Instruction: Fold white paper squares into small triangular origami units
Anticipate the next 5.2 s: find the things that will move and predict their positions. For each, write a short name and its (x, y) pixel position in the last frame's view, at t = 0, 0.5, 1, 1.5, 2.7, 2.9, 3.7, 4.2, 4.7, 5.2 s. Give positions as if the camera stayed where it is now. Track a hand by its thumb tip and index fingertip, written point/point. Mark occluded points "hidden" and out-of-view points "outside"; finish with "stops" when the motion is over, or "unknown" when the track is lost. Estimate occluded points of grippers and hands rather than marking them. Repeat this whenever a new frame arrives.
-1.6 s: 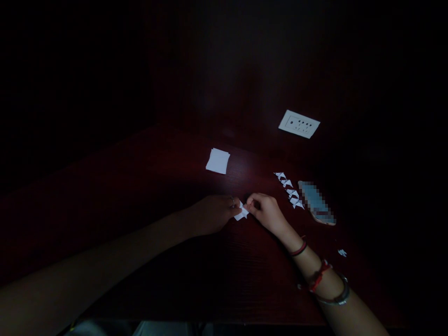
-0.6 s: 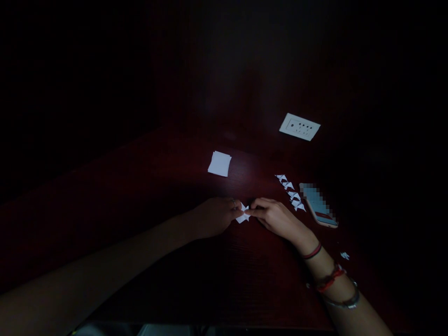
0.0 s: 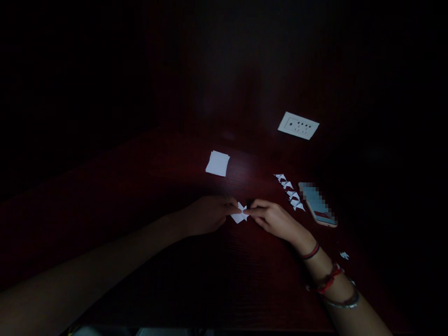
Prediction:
left hand: (225, 216)/(244, 213) (225, 217)/(244, 216) (226, 218)/(244, 217) (227, 218)/(245, 216) (234, 217)/(244, 216) (234, 216)/(244, 216) (232, 215)/(242, 215) (231, 215)/(243, 216) (228, 214)/(242, 216) (221, 212)/(240, 214)
right hand: (255, 218)/(241, 215) (250, 212)/(243, 207) (248, 213)/(245, 216) (248, 213)/(246, 216) (253, 217)/(240, 216) (253, 217)/(241, 217) (256, 217)/(243, 216) (256, 217)/(244, 216) (257, 218)/(244, 217) (257, 213)/(247, 211)

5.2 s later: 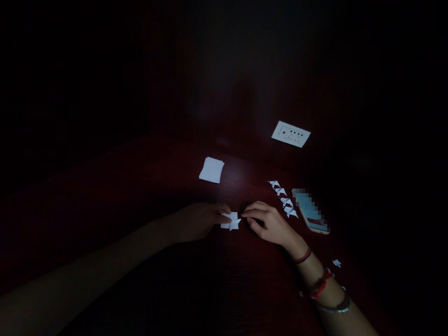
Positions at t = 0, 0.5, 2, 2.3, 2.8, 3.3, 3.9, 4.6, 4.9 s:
left hand: (214, 220)/(234, 222) (204, 225)/(232, 226) (208, 221)/(232, 222) (212, 222)/(234, 219) (214, 224)/(232, 220) (209, 221)/(231, 221) (215, 222)/(231, 221) (216, 223)/(232, 226) (219, 228)/(236, 226)
right hand: (251, 221)/(240, 218) (248, 226)/(238, 226) (251, 226)/(243, 227) (243, 229)/(234, 224) (243, 229)/(232, 225) (248, 222)/(240, 222) (244, 228)/(237, 226) (246, 221)/(239, 214) (244, 223)/(237, 214)

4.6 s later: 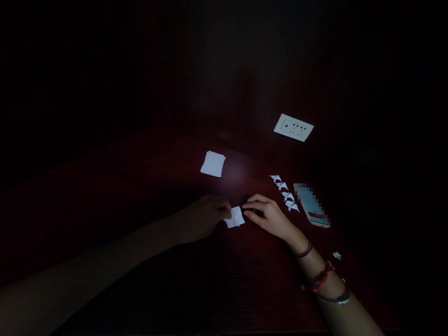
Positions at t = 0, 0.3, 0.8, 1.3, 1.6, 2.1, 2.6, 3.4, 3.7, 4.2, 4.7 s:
right hand: (247, 214)/(240, 208) (245, 216)/(239, 208) (245, 217)/(242, 214) (245, 217)/(245, 217) (246, 217)/(245, 218) (245, 216)/(241, 218) (246, 221)/(241, 223) (248, 222)/(242, 222) (248, 222)/(243, 224) (252, 223)/(243, 224) (252, 224)/(243, 225)

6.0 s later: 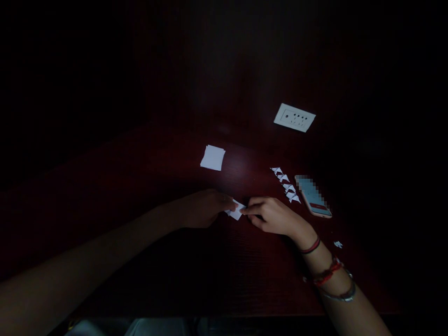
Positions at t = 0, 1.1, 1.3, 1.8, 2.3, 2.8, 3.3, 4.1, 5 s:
right hand: (253, 217)/(239, 215) (251, 218)/(240, 217) (251, 219)/(239, 216) (251, 219)/(239, 218) (250, 219)/(235, 213) (252, 218)/(240, 217) (249, 208)/(240, 203) (244, 204)/(241, 206) (245, 201)/(244, 206)

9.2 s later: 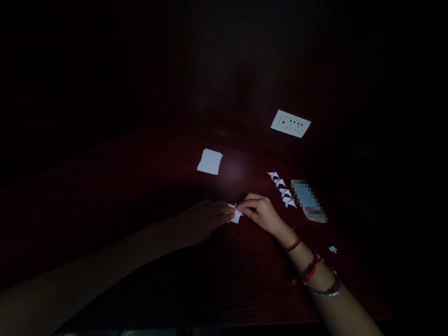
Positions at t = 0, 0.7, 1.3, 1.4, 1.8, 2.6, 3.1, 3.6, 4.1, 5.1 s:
left hand: (217, 221)/(237, 219) (217, 222)/(237, 220) (221, 223)/(238, 219) (221, 223)/(238, 219) (215, 219)/(236, 219) (215, 214)/(235, 212) (215, 212)/(232, 213) (217, 212)/(235, 213) (213, 213)/(232, 214) (211, 215)/(232, 213)

